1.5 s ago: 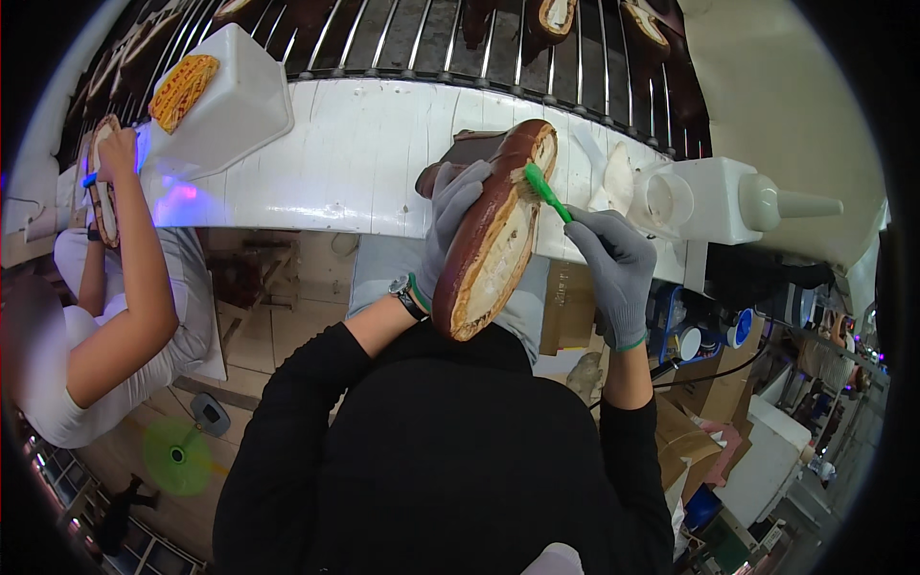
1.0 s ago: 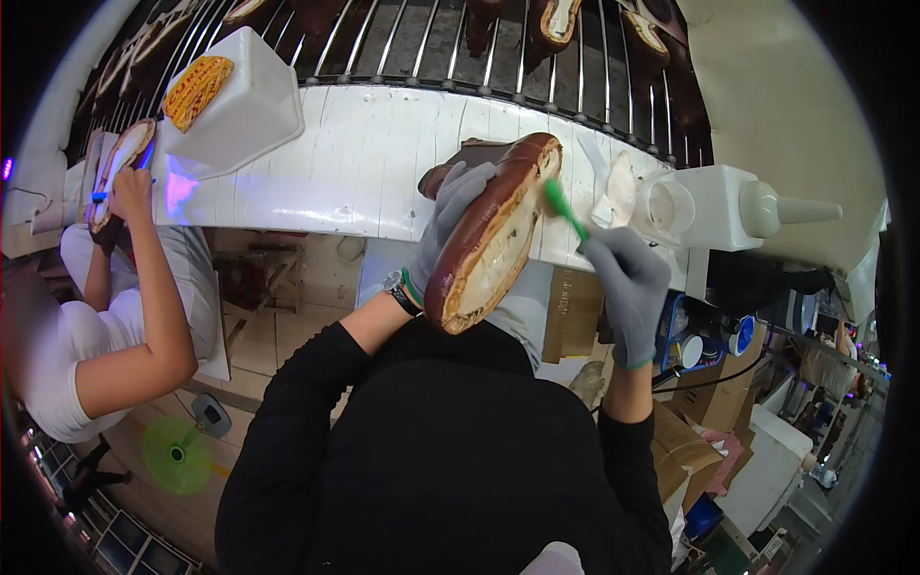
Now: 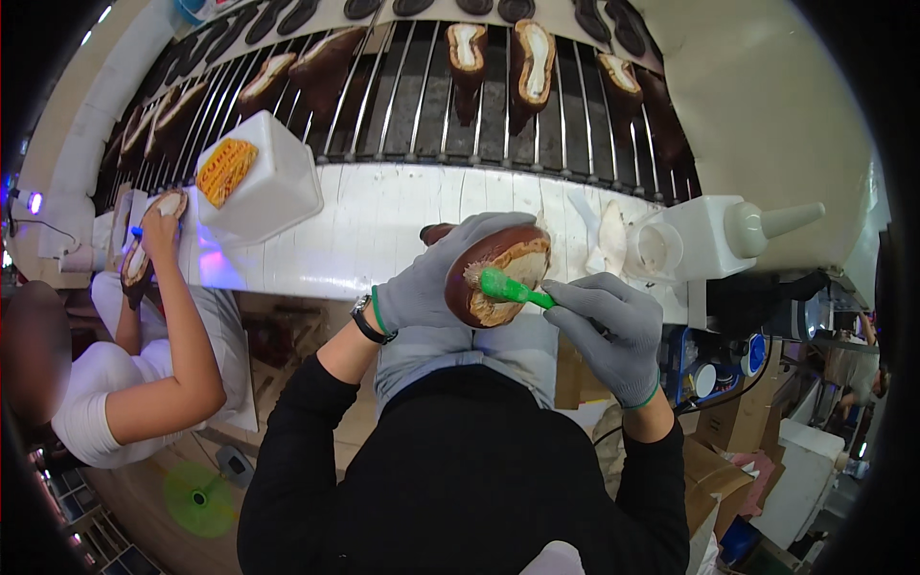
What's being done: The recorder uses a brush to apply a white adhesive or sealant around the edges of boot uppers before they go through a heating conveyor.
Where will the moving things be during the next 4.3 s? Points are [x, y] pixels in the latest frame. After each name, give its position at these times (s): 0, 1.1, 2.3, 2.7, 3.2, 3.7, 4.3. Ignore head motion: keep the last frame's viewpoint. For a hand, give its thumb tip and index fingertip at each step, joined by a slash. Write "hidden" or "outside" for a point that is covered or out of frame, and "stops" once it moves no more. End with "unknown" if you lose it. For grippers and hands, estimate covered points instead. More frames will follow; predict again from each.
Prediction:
green brush: [515, 290] [579, 151] [660, 269] [612, 244] [584, 215] [589, 178] [555, 363]
brown leather boot upper: [496, 273] [519, 212] [447, 255] [510, 267] [535, 271] [537, 274] [512, 293]
left hand: [507, 316]/[528, 228] [484, 261]/[536, 209] [422, 208]/[480, 227] [477, 206]/[513, 218] [529, 247]/[529, 207] [540, 265]/[534, 220] [494, 242]/[509, 241]
right hand: [552, 313]/[550, 285] [615, 197]/[616, 171] [663, 282]/[651, 276] [638, 276]/[631, 257] [620, 248]/[620, 221] [635, 213]/[623, 187] [595, 346]/[588, 332]

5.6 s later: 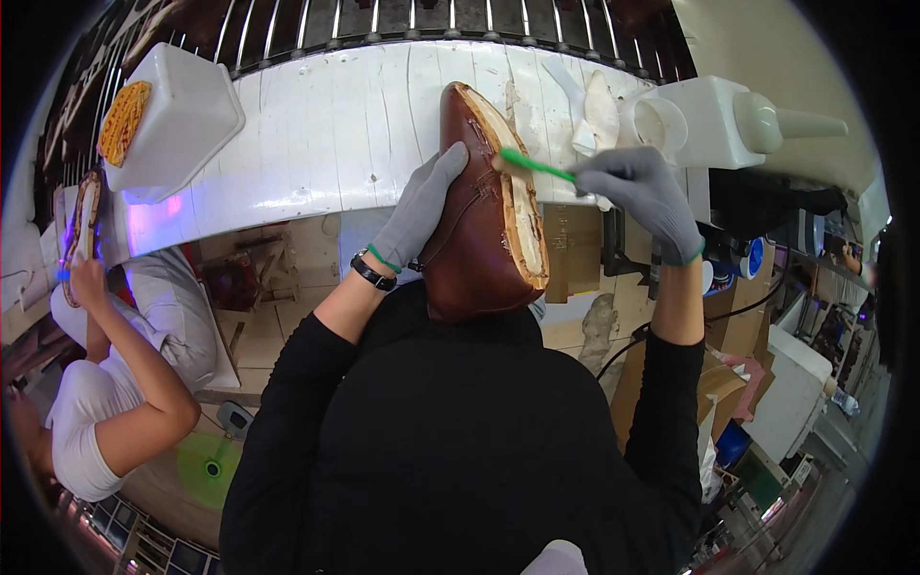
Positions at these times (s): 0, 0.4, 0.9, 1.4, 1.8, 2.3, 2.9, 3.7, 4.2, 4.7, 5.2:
green brush: [535, 165] [583, 223] [538, 216] [580, 255] [581, 227] [595, 253] [570, 168] [575, 210] [596, 229] [677, 151] [667, 165]
brown leather boot upper: [484, 213] [483, 211] [484, 212] [499, 223] [496, 259] [493, 257] [493, 203] [491, 216] [507, 251] [444, 165] [354, 111]
left hand: [459, 146]/[476, 156] [460, 147]/[477, 157] [458, 137]/[478, 151] [504, 127]/[531, 149] [572, 281]/[600, 232] [564, 288]/[586, 243] [511, 114]/[538, 136] [516, 152]/[539, 152] [586, 270]/[592, 245] [476, 184]/[493, 172] [360, 70]/[380, 58]
right hand: [578, 189]/[572, 187] [620, 227]/[605, 214] [581, 226]/[574, 214] [616, 247]/[602, 223] [617, 214]/[600, 186] [616, 229]/[599, 202] [615, 183]/[605, 160] [618, 209]/[606, 189] [627, 217]/[612, 193] [677, 163]/[680, 167] [500, 213]/[512, 139]

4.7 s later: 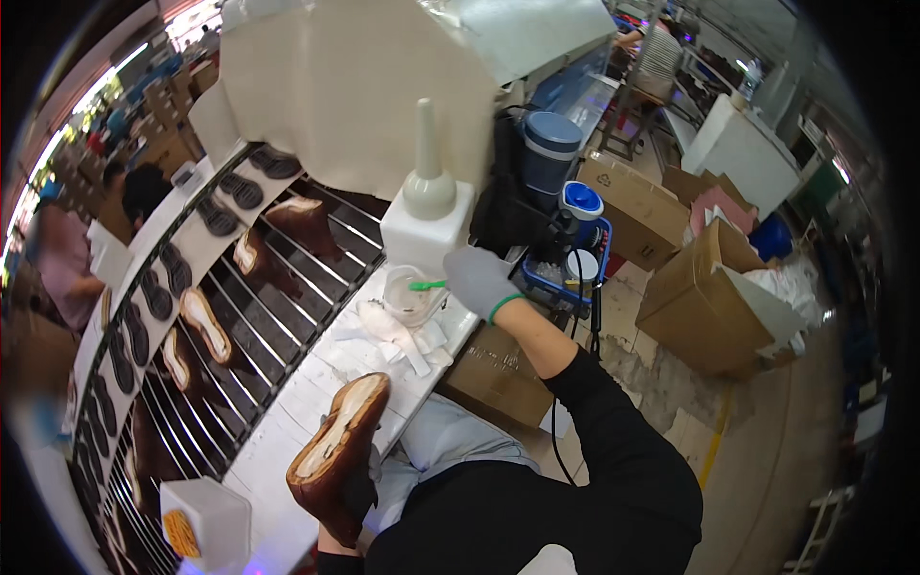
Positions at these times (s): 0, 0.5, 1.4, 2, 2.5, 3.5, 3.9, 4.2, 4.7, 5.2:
green brush: [428, 285] [436, 299] [436, 299] [436, 299] [436, 299] [436, 299] [419, 294] [429, 286] [433, 279] [368, 324]
brown leather boot upper: [339, 453] [288, 459] [275, 428] [150, 404] [157, 432] stops
brown leather boot upper: [210, 329] [210, 329] [210, 329] [210, 329] [204, 328] [258, 410] [301, 466] [323, 473] [324, 478] [362, 452]
left hand: [359, 447]/[365, 430] [268, 442]/[271, 425] [295, 495]/[291, 490] [297, 498]/[294, 493] [301, 502]/[298, 496] [269, 463]/[252, 439] [333, 446]/[295, 444] [357, 459]/[324, 458] [363, 471]/[326, 471] [342, 452]/[356, 414]
right hand: [446, 280]/[452, 277] [391, 442]/[360, 400] [304, 428]/[289, 416] [156, 432]/[154, 417] [209, 378]/[208, 334] [277, 385]/[258, 345] [429, 291]/[430, 278] [452, 291]/[454, 286] [454, 292]/[453, 289] [403, 339]/[393, 340]

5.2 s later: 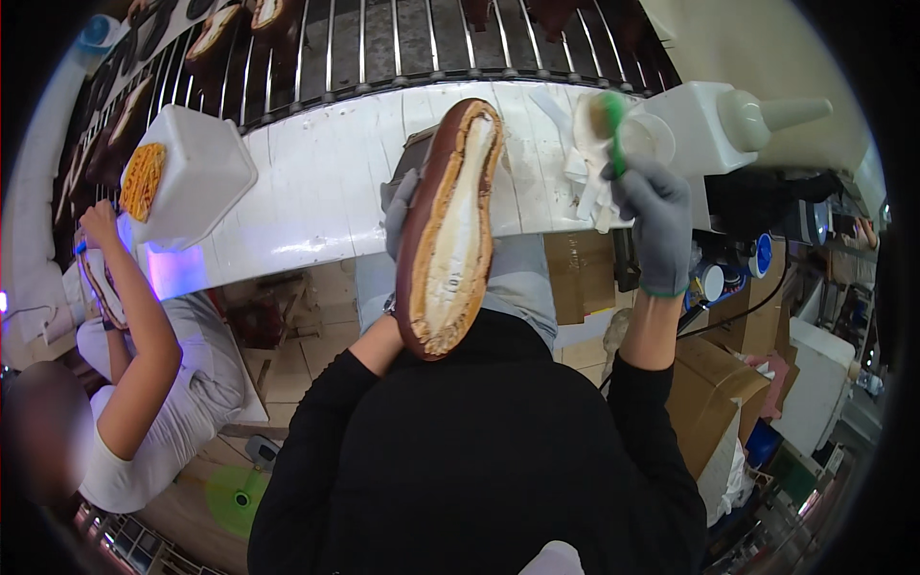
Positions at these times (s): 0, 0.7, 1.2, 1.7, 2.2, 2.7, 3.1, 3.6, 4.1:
green brush: [614, 132] [495, 208] [513, 117] [513, 113] [487, 260] [482, 296] [516, 175] [488, 236] [492, 55]
brown leather boot upper: [448, 227] [458, 232] [457, 227] [453, 229] [447, 232] [443, 224] [454, 238] [453, 204] [473, 104]
left hand: [435, 212]/[485, 186] [449, 246]/[443, 194] [478, 251]/[428, 190] [492, 251]/[424, 196] [484, 233]/[430, 201] [486, 240]/[423, 175] [492, 238]/[448, 176] [486, 246]/[476, 137] [449, 173]/[496, 121]
right hand: [621, 181]/[607, 168] [528, 237]/[522, 218] [538, 149]/[535, 137] [538, 144]/[537, 135] [524, 282]/[514, 258] [525, 296]/[515, 282] [545, 214]/[539, 194] [531, 263]/[523, 228] [575, 87]/[561, 47]

